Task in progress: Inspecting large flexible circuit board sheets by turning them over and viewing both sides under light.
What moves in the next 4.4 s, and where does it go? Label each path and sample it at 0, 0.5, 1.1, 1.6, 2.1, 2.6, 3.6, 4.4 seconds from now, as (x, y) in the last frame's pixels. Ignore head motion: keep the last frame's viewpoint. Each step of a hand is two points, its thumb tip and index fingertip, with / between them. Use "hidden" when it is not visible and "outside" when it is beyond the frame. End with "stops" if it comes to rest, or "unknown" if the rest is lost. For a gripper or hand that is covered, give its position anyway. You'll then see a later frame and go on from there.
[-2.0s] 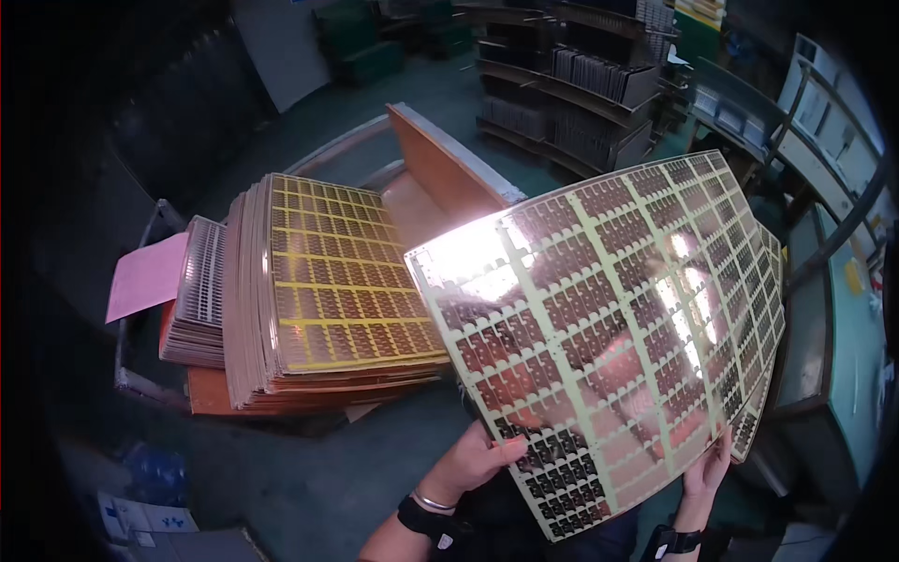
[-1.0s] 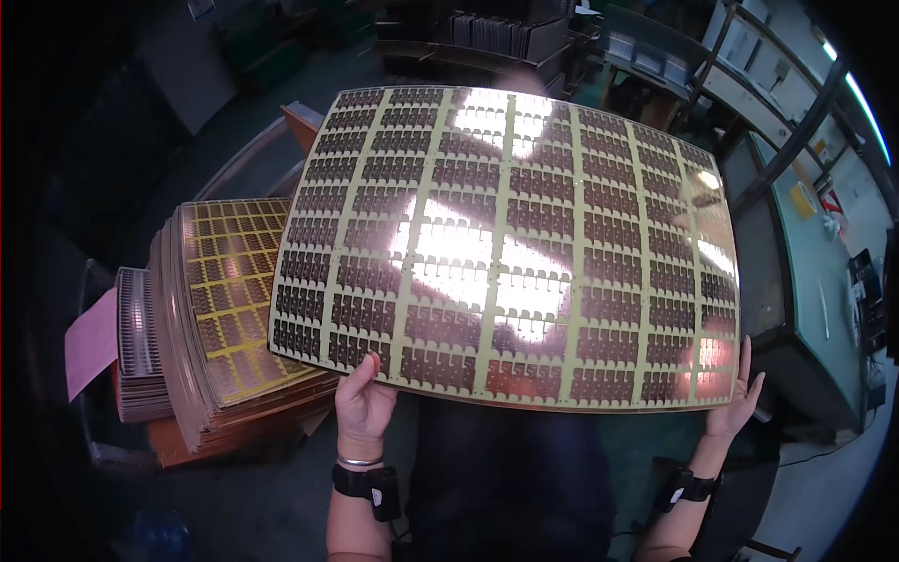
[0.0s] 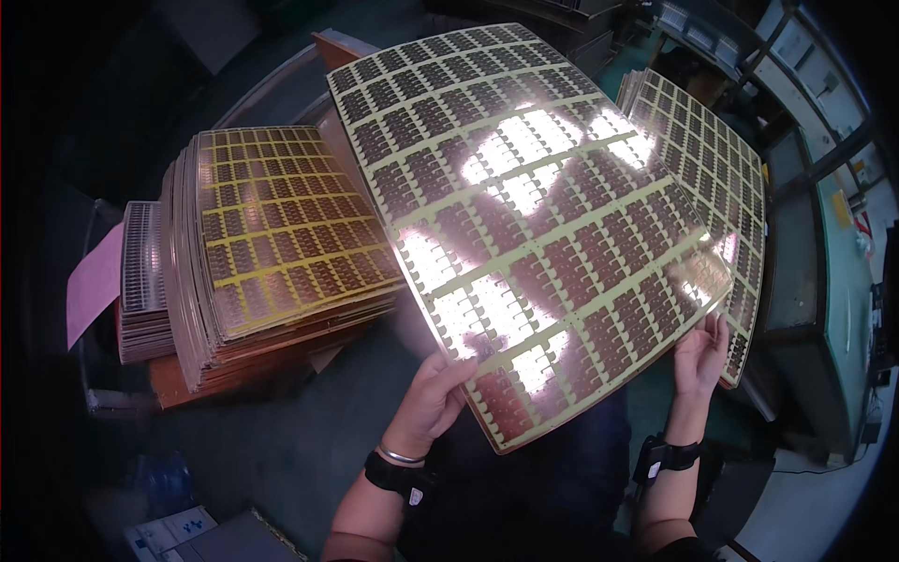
green and copper circuit board sheet: (534, 218) (507, 227) (542, 232) (533, 226) (558, 224) (543, 219) (579, 210) (629, 237)
left hand: (469, 356)/(488, 338) (412, 348)/(442, 342) (385, 334)/(404, 327) (381, 334)/(396, 339) (375, 334)/(386, 335) (381, 343)/(394, 326) (331, 325)/(377, 307) (363, 311)/(363, 292)
right hand: (722, 318)/(709, 301) (720, 314)/(711, 292) (738, 332)/(728, 302) unknown

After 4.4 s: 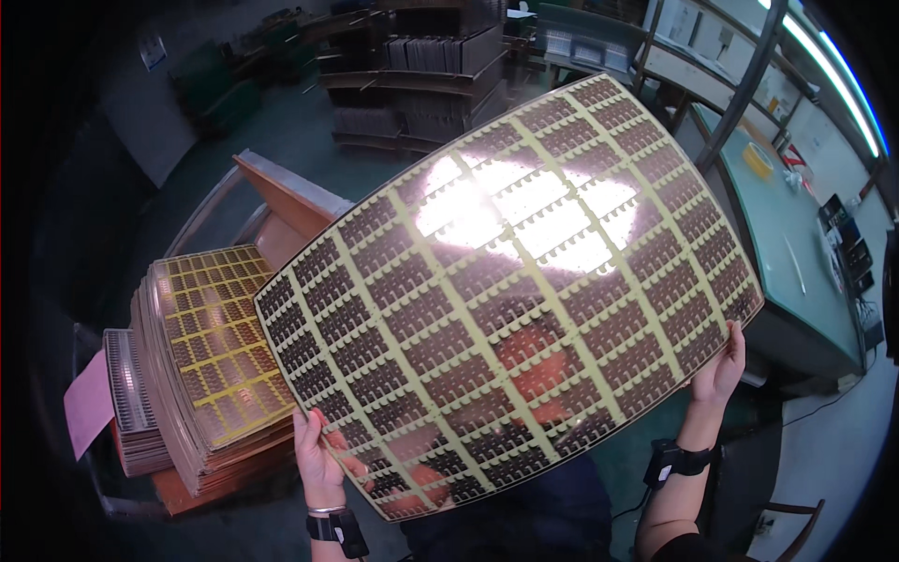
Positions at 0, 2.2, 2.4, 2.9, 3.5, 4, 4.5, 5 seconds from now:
green and copper circuit board sheet: (506, 295) (504, 281) (479, 290) (482, 305) (483, 308) (483, 305) (546, 283) (556, 267)
left hand: (310, 409)/(308, 394) (427, 373)/(448, 345) (456, 392)/(448, 366) (400, 406)/(409, 395) (393, 404)/(400, 408) (371, 409)/(383, 409) (385, 374)/(393, 366) (409, 372)/(423, 364)
right hand: (734, 325)/(727, 315) (638, 308)/(626, 296) (625, 322)/(613, 308) (663, 314)/(635, 307) (643, 330)/(621, 325) (633, 361)/(618, 356) (673, 301)/(655, 293) (658, 333)/(644, 316)

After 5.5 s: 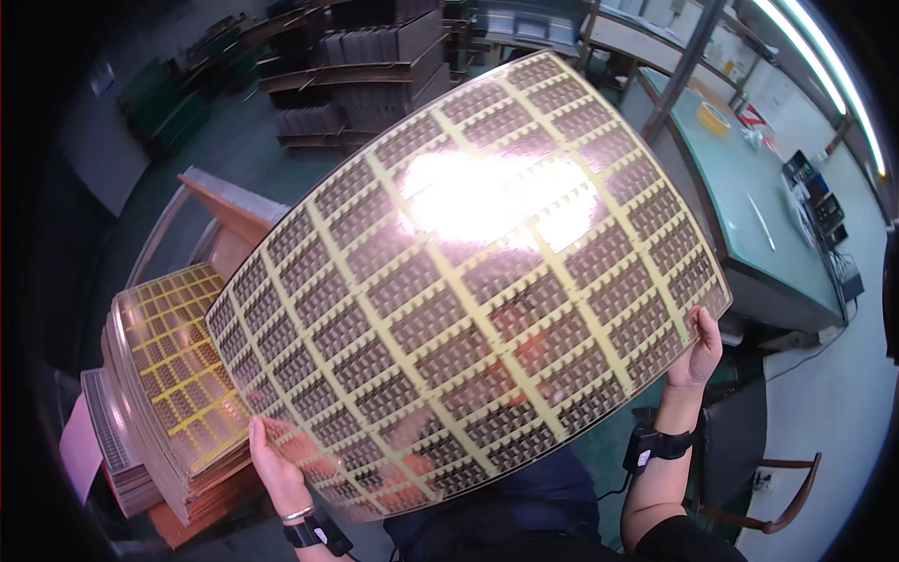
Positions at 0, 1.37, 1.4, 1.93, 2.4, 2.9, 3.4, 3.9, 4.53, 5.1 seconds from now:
green and copper circuit board sheet: (471, 288) (478, 376) (472, 366) (439, 317) (393, 289) (406, 296) (413, 283) (387, 271) (373, 257) (299, 236)
left hand: (254, 420)/(258, 409) (232, 382)/(232, 362) (238, 374)/(241, 351) (279, 359)/(292, 336) (341, 379)/(342, 359) (327, 383)/(332, 381) (342, 383)/(352, 368) (303, 366)/(280, 344) (294, 350)/(271, 325) (343, 410)/(345, 393)
right hand: (706, 313)/(695, 289) (666, 260)/(661, 250) (662, 250)/(652, 244) (613, 279)/(590, 274) (535, 325)/(526, 303) (535, 365)/(527, 346) (525, 347)/(518, 324) (582, 342)/(577, 316) (582, 337)/(575, 310) (372, 294)/(373, 288)

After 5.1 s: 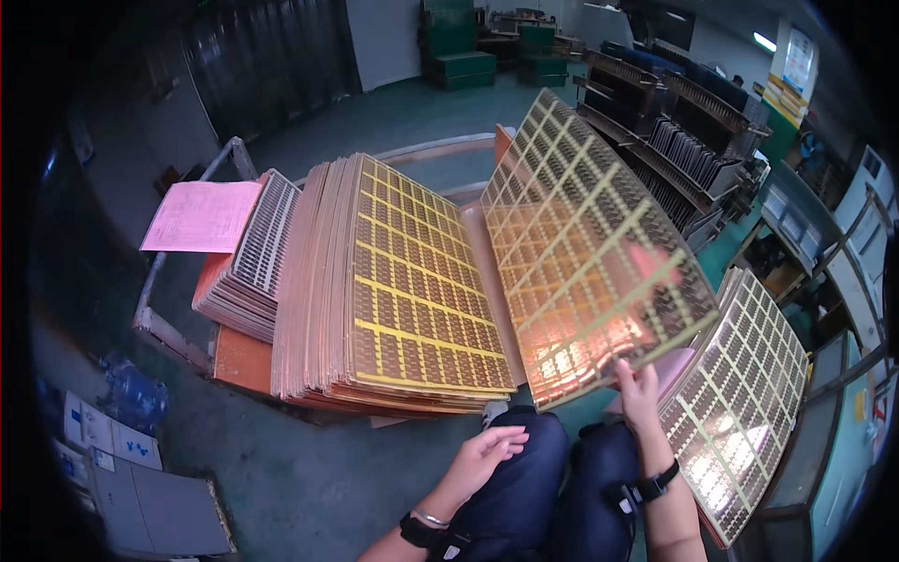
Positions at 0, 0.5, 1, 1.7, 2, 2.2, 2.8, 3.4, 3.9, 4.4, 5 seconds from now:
green and copper circuit board sheet: (583, 253) (438, 277) (459, 306) stops
green and copper circuit board sheet: (737, 393) (737, 393) (737, 400) (736, 424) (713, 439) (711, 439) (712, 441) (716, 443) (717, 450) (725, 468) (692, 440)
left hand: (507, 442)/(520, 427) (509, 456)/(523, 455) (607, 414)/(612, 412) (614, 467)/(620, 452) (581, 499)/(587, 491) (582, 499)/(587, 491) (581, 499)/(587, 490) (581, 496)/(588, 487) (571, 486)/(578, 475) (548, 452)/(551, 439) (564, 475)/(565, 438)
right hand: (619, 364)/(620, 359) (501, 405)/(494, 363) (751, 491)/(764, 477) (731, 534)/(743, 521) (727, 545)/(734, 536) (727, 544)/(734, 535) (729, 546)/(736, 536) (737, 545)/(747, 533) (740, 544)/(742, 533) (727, 545)/(722, 532) (674, 533)/(666, 515)

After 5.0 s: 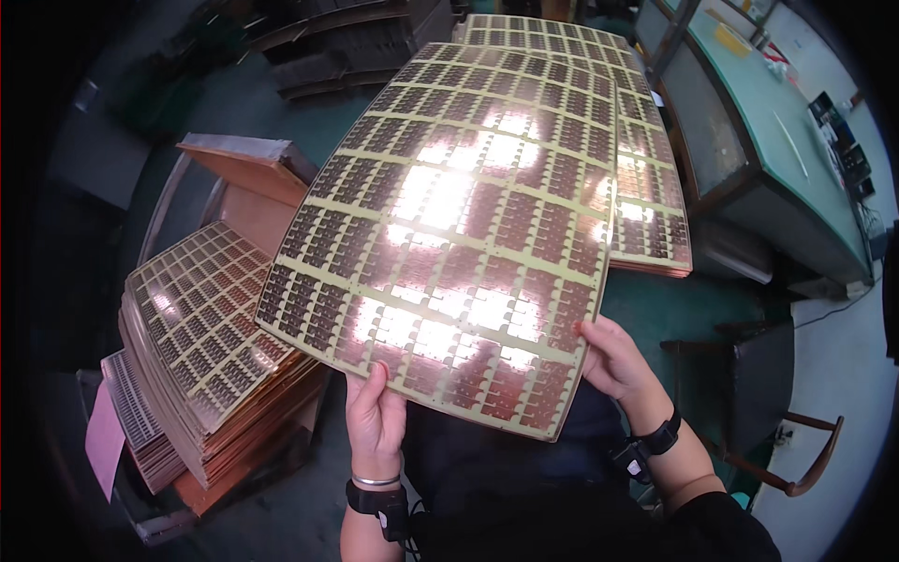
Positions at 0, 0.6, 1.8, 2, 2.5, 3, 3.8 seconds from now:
green and copper circuit board sheet: (464, 225) (470, 220) (472, 141) (514, 287) (456, 258) (403, 217) (396, 229)
left hand: (377, 368)/(360, 332) (266, 381)/(265, 368) (212, 382)/(206, 363) (224, 356)/(216, 336) (247, 341)/(261, 310) (381, 341)/(373, 312) (334, 367)/(341, 347)
right hand: (587, 321)/(562, 306) (728, 210)/(715, 180) (728, 185)/(725, 174) (712, 157)/(689, 161) (659, 184)/(634, 177) (600, 216)/(584, 200) (628, 204)/(608, 190)

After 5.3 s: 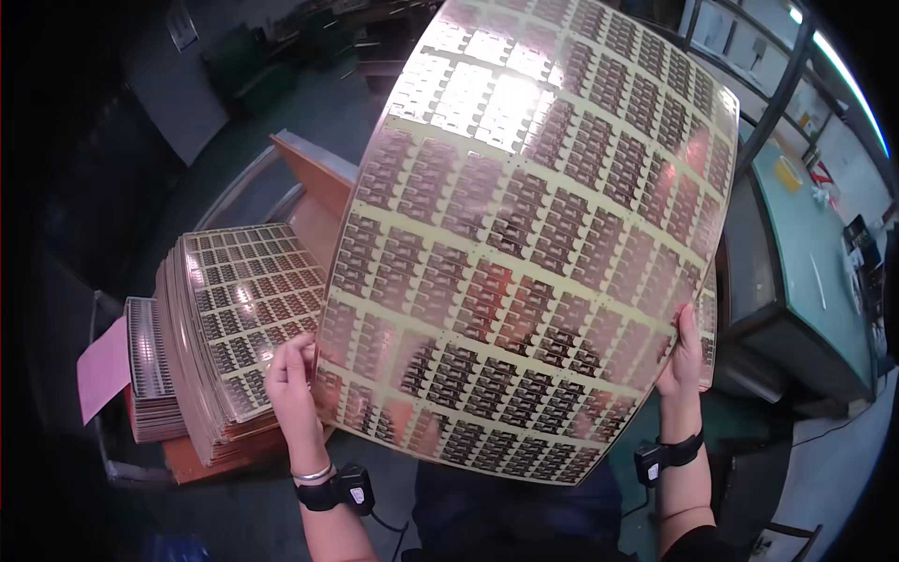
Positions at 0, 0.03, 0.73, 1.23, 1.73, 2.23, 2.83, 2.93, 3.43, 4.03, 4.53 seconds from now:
green and copper circuit board sheet: (534, 239) (540, 235) (561, 263) (581, 298) (556, 302) (550, 416) (537, 357) (533, 350) (506, 320) (512, 306) (391, 209)
left hand: (288, 347)/(301, 337) (286, 341)/(295, 324) (317, 372)/(337, 381) (305, 390)/(321, 397) (290, 369)/(306, 381) (237, 381)/(228, 356) (279, 371)/(319, 345) (316, 374)/(336, 350) (323, 372)/(329, 334) (337, 369)/(351, 351) (378, 343)/(381, 340)
right hand: (692, 308)/(673, 297) (695, 310)/(677, 298) (751, 335)/(749, 305) (753, 355)/(759, 318) (742, 325)/(725, 327) (760, 265)/(756, 254) (737, 312)/(729, 296) (726, 259)/(716, 246) (730, 339)/(714, 318) (733, 302)/(721, 295) (660, 314)/(637, 254)

